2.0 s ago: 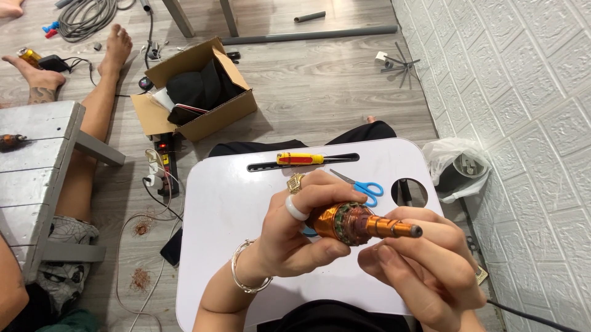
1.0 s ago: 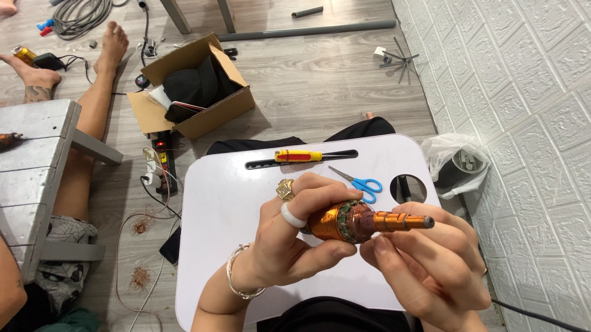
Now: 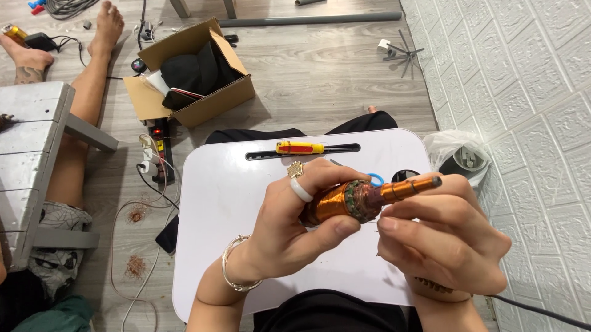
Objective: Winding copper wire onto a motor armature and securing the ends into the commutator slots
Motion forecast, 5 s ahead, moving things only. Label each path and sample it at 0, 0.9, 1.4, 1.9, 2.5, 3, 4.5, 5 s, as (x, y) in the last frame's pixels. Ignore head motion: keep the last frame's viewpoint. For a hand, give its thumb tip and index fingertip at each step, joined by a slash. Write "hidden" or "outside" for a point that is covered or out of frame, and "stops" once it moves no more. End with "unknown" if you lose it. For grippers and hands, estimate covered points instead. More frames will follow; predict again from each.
copper-wound motor armature: (360, 200) (348, 185) (344, 184) (340, 182) (341, 184) (338, 187) (336, 195) (340, 205)
thin copper wire: (380, 218) (369, 205) (362, 208) (357, 206) (361, 203) (367, 202) (360, 208) (362, 223)
left hand: (353, 220)/(360, 178) (341, 205)/(351, 165) (339, 207)/(352, 164) (326, 199)/(350, 166) (328, 203)/(348, 165) (327, 208)/(346, 166) (334, 222)/(347, 174) (341, 237)/(347, 184)
right hand: (381, 229)/(390, 224) (389, 226)/(391, 222) (374, 231)/(381, 230) (360, 215)/(369, 201) (370, 218)/(370, 218) (385, 225)/(387, 223) (359, 215)/(373, 213) (379, 232)/(373, 223)

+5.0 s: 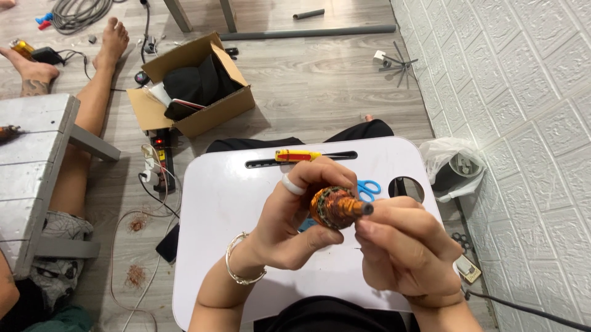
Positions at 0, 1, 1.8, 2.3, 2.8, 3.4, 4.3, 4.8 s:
copper-wound motor armature: (335, 207) (322, 200) (328, 205) (337, 204) (341, 202) (341, 200) (344, 202) (346, 202)
thin copper wire: (356, 224) hidden (361, 207) (362, 207) (365, 203) (366, 218) stops
left hand: (336, 237)/(341, 187) (328, 233)/(345, 186) (342, 237)/(342, 185) (353, 238)/(351, 190) (348, 237)/(354, 187) (334, 225)/(355, 185) (340, 226)/(357, 190) (342, 226)/(358, 192)
right hand: (373, 233)/(367, 224) (381, 260)/(381, 247) (365, 217)/(373, 212) (368, 217)/(373, 219) (378, 213)/(385, 214) (373, 232)/(377, 226) (374, 224)/(371, 222) (380, 228)/(393, 233)

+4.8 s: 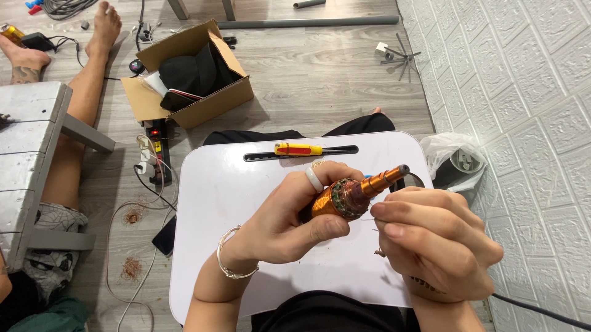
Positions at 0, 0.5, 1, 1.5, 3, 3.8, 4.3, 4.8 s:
copper-wound motor armature: (349, 197) (348, 193) (339, 184) (341, 186) (339, 198) (336, 191) stops
thin copper wire: (371, 214) (368, 210) (361, 200) (361, 196) (362, 209) (345, 215) (341, 215) (350, 211)
left hand: (345, 223)/(361, 187) (351, 219)/(359, 180) (341, 211)/(350, 171) (339, 212)/(355, 176) (348, 228)/(354, 185) (338, 218)/(347, 170) (330, 212)/(347, 175) (331, 215)/(347, 174)
right hand: (384, 225)/(398, 231) (381, 227)/(384, 226) (363, 215)/(375, 207) (368, 199)/(373, 198) (373, 212)/(374, 208) (347, 218)/(356, 216) (348, 219)/(352, 214) (348, 222)/(365, 212)

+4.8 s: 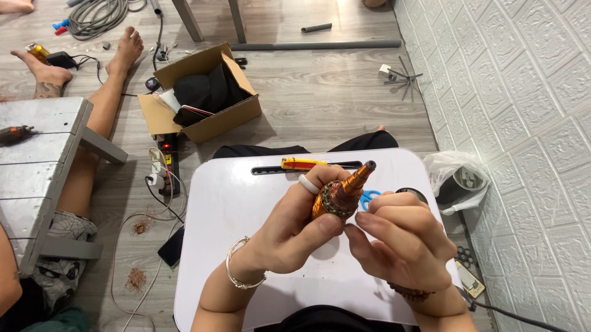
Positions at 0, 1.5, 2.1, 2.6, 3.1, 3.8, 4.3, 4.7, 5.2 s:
copper-wound motor armature: (339, 198) (342, 212) (346, 205) (346, 205) (347, 198) (342, 210) (340, 211) (344, 205) (345, 201)
thin copper wire: (354, 218) (369, 214) (370, 212) (369, 212) (367, 211) (367, 209) (361, 218) (369, 211) (370, 205)
left hand: (336, 220)/(351, 183) (345, 241)/(356, 195) (349, 231)/(357, 189) (354, 232)/(354, 190) (350, 227)/(356, 184) (352, 240)/(356, 196) (347, 245)/(352, 194) (361, 234)/(360, 187) (348, 222)/(366, 181)
right hand: (352, 228)/(367, 219) (368, 222)/(380, 223) (379, 222)/(388, 226) (364, 228)/(377, 225) (380, 222)/(399, 213) (378, 213)/(380, 206) (375, 224)/(371, 215) (381, 216)/(381, 205) (380, 208)/(381, 199)

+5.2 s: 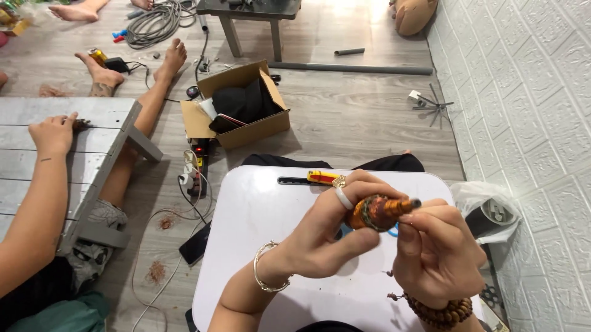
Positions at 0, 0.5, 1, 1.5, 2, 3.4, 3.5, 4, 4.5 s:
thin copper wire: (399, 220) (396, 219) (393, 231) (402, 220) (394, 223) (396, 230) (395, 227) (400, 219) (400, 218)
left hand: (378, 233)/(399, 196) (370, 231)/(391, 203) (370, 243)/(393, 217) (364, 219)/(402, 212) (363, 215)/(397, 206) (368, 236)/(392, 205) (368, 235)/(391, 205) stops
right hand: (409, 224)/(410, 216) (409, 226)/(407, 217) (404, 240)/(404, 231) (421, 224)/(416, 220) (408, 230)/(405, 224) (396, 235)/(409, 233) (394, 246)/(407, 237) (406, 227)/(414, 219) (408, 228)/(417, 225)

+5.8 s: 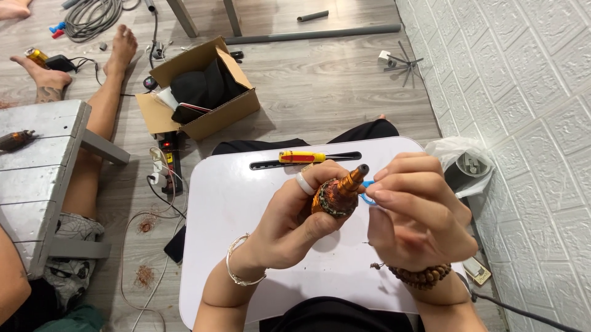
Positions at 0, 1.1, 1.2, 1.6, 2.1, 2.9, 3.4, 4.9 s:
copper-wound motor armature: (336, 196) (333, 194) (330, 193) (328, 196) (332, 197) (330, 192) (330, 193) (332, 210)
thin copper wire: (365, 195) (354, 206) (358, 204) (351, 199) (356, 192) (351, 199) (353, 198) (357, 196)
left hand: (333, 216)/(352, 183) (328, 218)/(345, 182) (326, 216)/(344, 179) (322, 224)/(342, 179) (332, 222)/(344, 178) (322, 217)/(344, 176) (322, 218)/(345, 180) (339, 240)/(347, 188)
right hand: (373, 197)/(383, 195) (364, 221)/(371, 216) (362, 212)/(376, 216) (351, 204)/(373, 207) (362, 197)/(371, 198) (370, 206)/(360, 202) (361, 205)/(366, 198) (365, 202)/(364, 191)

